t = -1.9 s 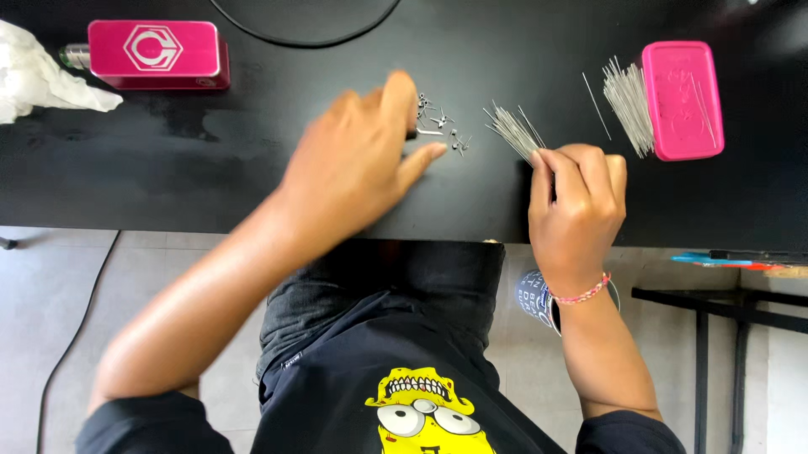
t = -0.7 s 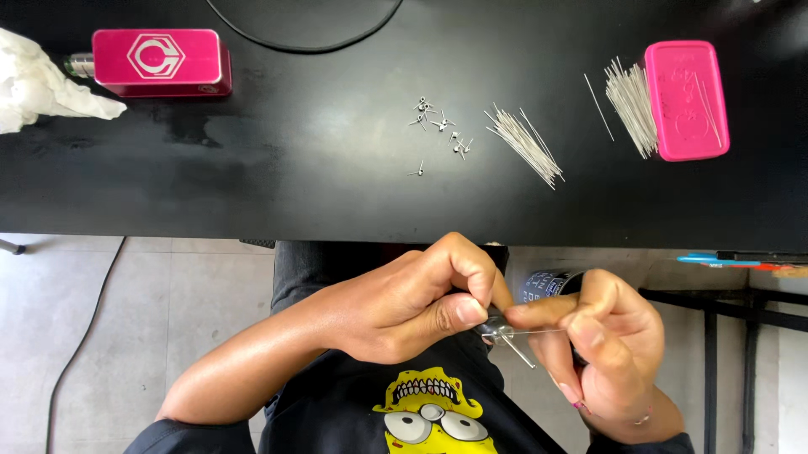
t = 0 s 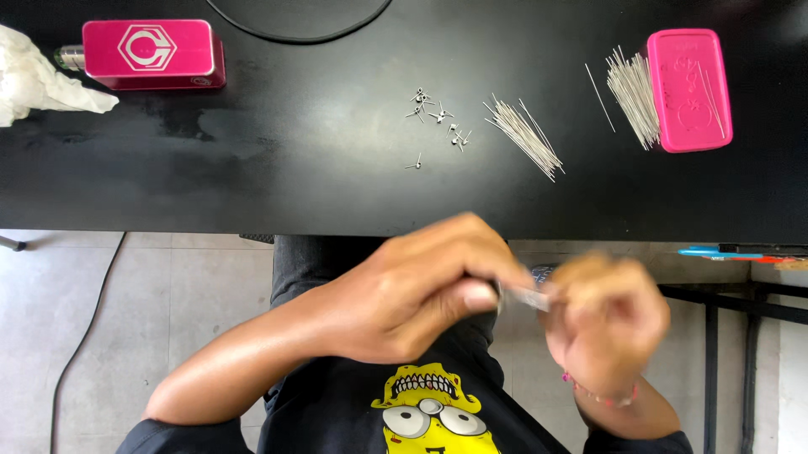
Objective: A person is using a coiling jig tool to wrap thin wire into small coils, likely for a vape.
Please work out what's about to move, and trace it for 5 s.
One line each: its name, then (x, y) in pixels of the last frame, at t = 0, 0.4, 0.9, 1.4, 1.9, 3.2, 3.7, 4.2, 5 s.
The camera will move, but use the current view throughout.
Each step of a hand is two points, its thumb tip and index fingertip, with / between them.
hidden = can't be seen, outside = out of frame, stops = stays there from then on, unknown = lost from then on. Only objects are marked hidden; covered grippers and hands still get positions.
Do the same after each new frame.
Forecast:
black coiling jig with metal rod: (502, 290) (495, 273) (490, 273) (468, 256) (478, 256) hidden (461, 254) (471, 256) (462, 256)
black jig winding cap: hidden (580, 278) (542, 278) (536, 288) (533, 285) (525, 278) (542, 295) (516, 277) (525, 293)
thin silver wire: (528, 296) (535, 229) (511, 220) (525, 234) (537, 246) (512, 238) hidden hidden hidden
left hand: (485, 304)/(528, 292) (509, 287)/(520, 257) (504, 289)/(517, 262) (503, 258)/(504, 260) (481, 248)/(497, 255) (474, 253)/(483, 263) (470, 249)/(490, 269) (468, 251)/(495, 254) (478, 252)/(500, 264)
right hand: (581, 294)/(580, 302) (585, 293)/(583, 261) (529, 297)/(563, 267) (545, 242)/(530, 305) (517, 303)/(542, 278) (512, 291)/(544, 267) (528, 282)/(521, 243) (514, 295)/(531, 269) (531, 285)/(513, 232)

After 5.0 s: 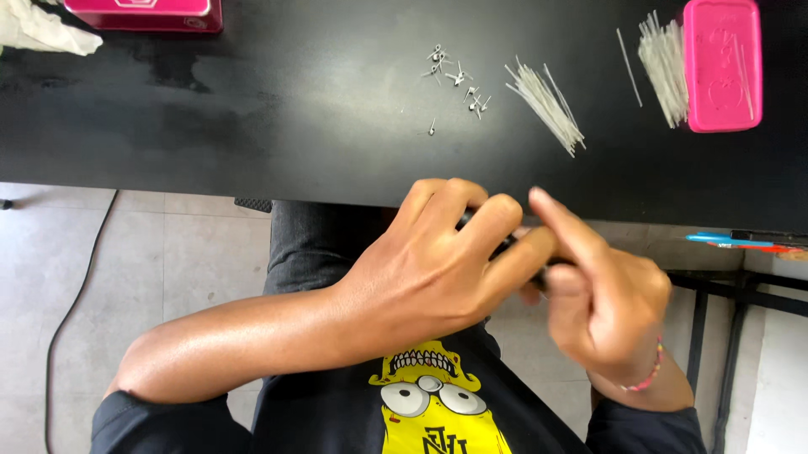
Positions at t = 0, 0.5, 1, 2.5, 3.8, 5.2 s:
black coiling jig with metal rod: (482, 231) (483, 232) (483, 233) (424, 103) (524, 278) (511, 222)
black jig winding cap: (545, 274) (533, 255) (563, 272) hidden hidden (575, 233)
thin silver wire: hidden hidden hidden hidden (555, 300) (551, 174)
left hand: (500, 227)/(524, 241) (486, 222)/(505, 231) (530, 242)/(524, 241) (448, 115)/(410, 87) (502, 258)/(498, 250) (523, 234)/(534, 206)
right hand: (554, 265)/(535, 208) (524, 268)/(551, 252) (564, 266)/(546, 216) (571, 118)/(570, 121) (594, 314)/(582, 305) (590, 250)/(603, 227)

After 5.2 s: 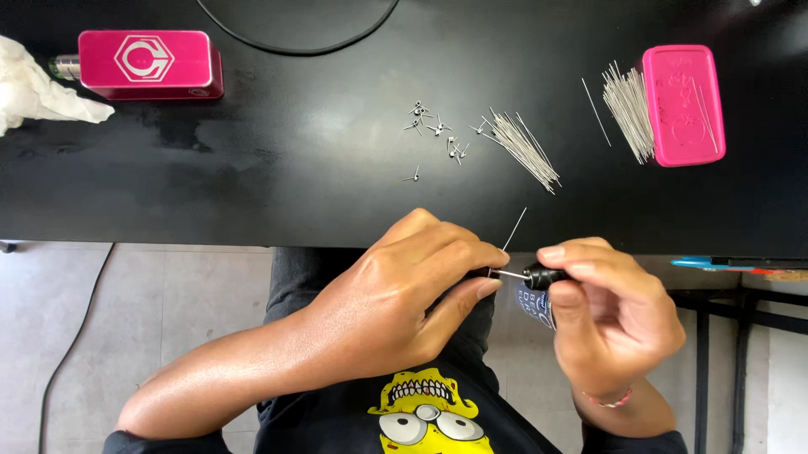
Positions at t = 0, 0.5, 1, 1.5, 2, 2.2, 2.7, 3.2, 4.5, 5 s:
black coiling jig with metal rod: (482, 272) (487, 268) (469, 248) (458, 258) (448, 267) (456, 279) (435, 267) (449, 278) (466, 292) (434, 271)
black jig winding cap: (547, 276) (525, 290) (522, 270) (519, 280) (533, 310) (525, 314) (519, 305) (525, 309) (521, 321) (519, 308)
thin silver wire: (515, 230) (507, 268) (499, 301) (511, 230) (515, 299) (517, 329) hidden hidden hidden hidden
left hand: (494, 283)/(502, 258) (499, 285)/(507, 266) (467, 234)/(483, 245) (468, 255)/(481, 266) (466, 268)/(481, 287) (473, 270)/(489, 291) (478, 278)/(461, 304) (477, 278)/(489, 288) (490, 286)/(480, 294) (471, 278)/(458, 312)
right hand: (559, 293)/(572, 270) (535, 261)/(544, 279) (528, 294)/(521, 245) (514, 286)/(535, 263) (520, 319)/(511, 253) (541, 325)/(504, 250) (541, 291)/(551, 239) (519, 318)/(508, 249) (551, 333)/(498, 253) (540, 290)/(554, 236)

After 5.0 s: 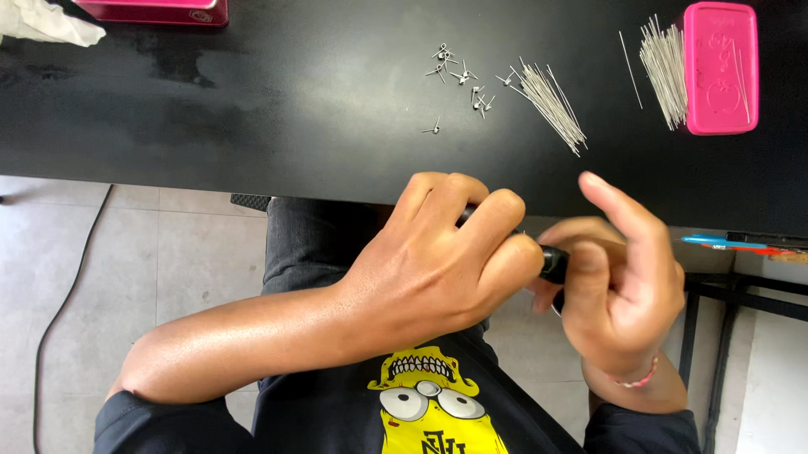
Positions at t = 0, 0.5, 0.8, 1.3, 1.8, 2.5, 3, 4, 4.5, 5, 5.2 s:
black coiling jig with metal rod: (470, 216) (484, 223) (494, 229) (469, 105) (490, 159) (540, 293) (553, 294) (531, 247) (523, 252) (521, 242) (521, 229)
black jig winding cap: (552, 264) (563, 278) (575, 277) hidden hidden hidden hidden (598, 259) (565, 257) (579, 265) (558, 257)
thin silver wire: hidden hidden hidden hidden hidden (576, 298) (570, 302) (575, 199) (546, 195) (566, 285) (562, 285)
left hand: (511, 224)/(494, 260) (540, 244)/(560, 236) (555, 303)/(562, 274) (476, 149)/(454, 91) (510, 140)/(502, 96) (524, 266)/(519, 264) (532, 286)/(530, 272) (543, 263)/(555, 239) (534, 269)/(549, 239) (529, 227)/(534, 235) (502, 216)/(527, 227)
right hand: (579, 243)/(596, 187) (572, 249)/(543, 188) (614, 229)/(517, 202) (573, 131)/(573, 112) (560, 149)/(558, 162) (629, 307)/(623, 293) (609, 324)/(601, 311) (604, 263)/(608, 248) (553, 275)/(586, 243) (580, 301)/(552, 239) (536, 266)/(572, 253)

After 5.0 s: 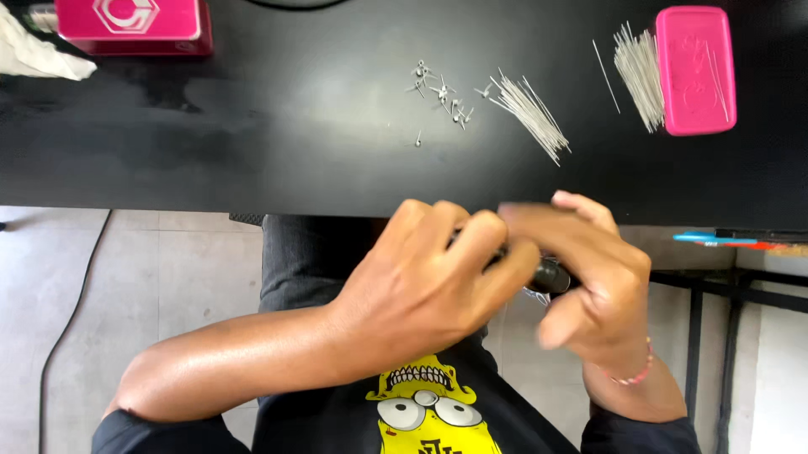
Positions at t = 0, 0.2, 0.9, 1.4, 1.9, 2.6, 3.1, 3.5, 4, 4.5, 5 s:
black coiling jig with metal rod: (490, 256) (490, 243) (475, 260) (480, 260) (470, 265) (464, 261) (460, 258) (474, 262) (463, 262) (456, 264) (437, 152)
black jig winding cap: (549, 275) (532, 268) (533, 278) (534, 286) (536, 313) (520, 276) (544, 305) (532, 290) (533, 314) (550, 294) hidden
thin silver wire: (535, 295) (532, 295) (520, 297) (513, 298) hidden hidden hidden hidden hidden (526, 290) hidden
left hand: (496, 242)/(503, 248) (470, 232)/(496, 241) (522, 265)/(500, 274) (476, 246)/(497, 255) (482, 258)/(501, 282) (466, 248)/(483, 256) (475, 252)/(485, 281) (472, 250)/(496, 259) (488, 262)/(500, 283) (514, 316)/(523, 296) (432, 181)/(420, 140)
right hand: (547, 310)/(526, 250) (512, 277)/(544, 264) (559, 271)/(537, 248) (533, 320)/(529, 243) (556, 295)/(540, 246) (519, 285)/(528, 282) (530, 297)/(524, 247) (538, 319)/(531, 243) (556, 300)/(534, 238) (590, 249)/(489, 222) (567, 158)/(556, 145)

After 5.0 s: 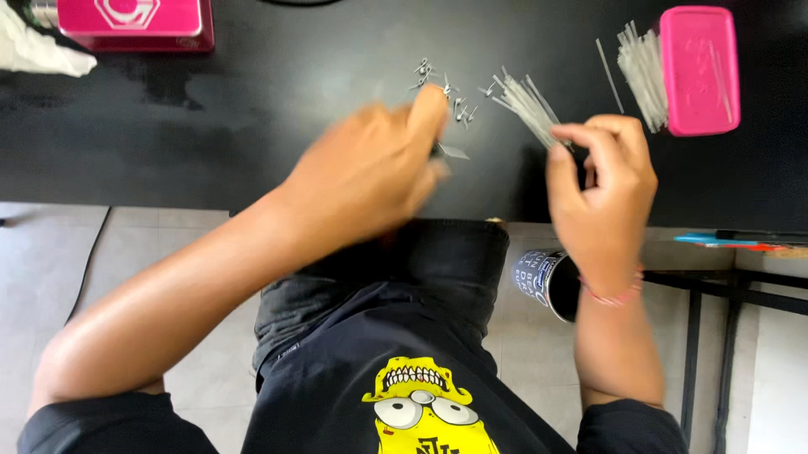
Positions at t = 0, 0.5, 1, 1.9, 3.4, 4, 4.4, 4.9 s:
black coiling jig with metal rod: (438, 150) (434, 79) (505, 120) (512, 415) (498, 320) (419, 277) (368, 141) (367, 129)
black jig winding cap: hidden hidden hidden hidden (544, 314) (499, 290) (419, 146) (417, 131)
thin silver wire: hidden hidden (548, 193) (548, 390) (524, 272) (435, 204) (393, 173) (395, 165)
left hand: (433, 180)/(422, 138) (454, 110)/(428, 79) (511, 165)/(522, 169) (497, 390)/(491, 374) (508, 340)/(520, 311) (474, 284)/(472, 274) (379, 160)/(399, 156) (347, 149)/(394, 118)
right hand: (569, 157)/(559, 144) (562, 114)/(561, 117) (577, 216)/(568, 210) (564, 403)/(572, 408) (523, 332)/(566, 302) (516, 252)/(478, 290) (368, 213)/(377, 190) (338, 207)/(361, 161)

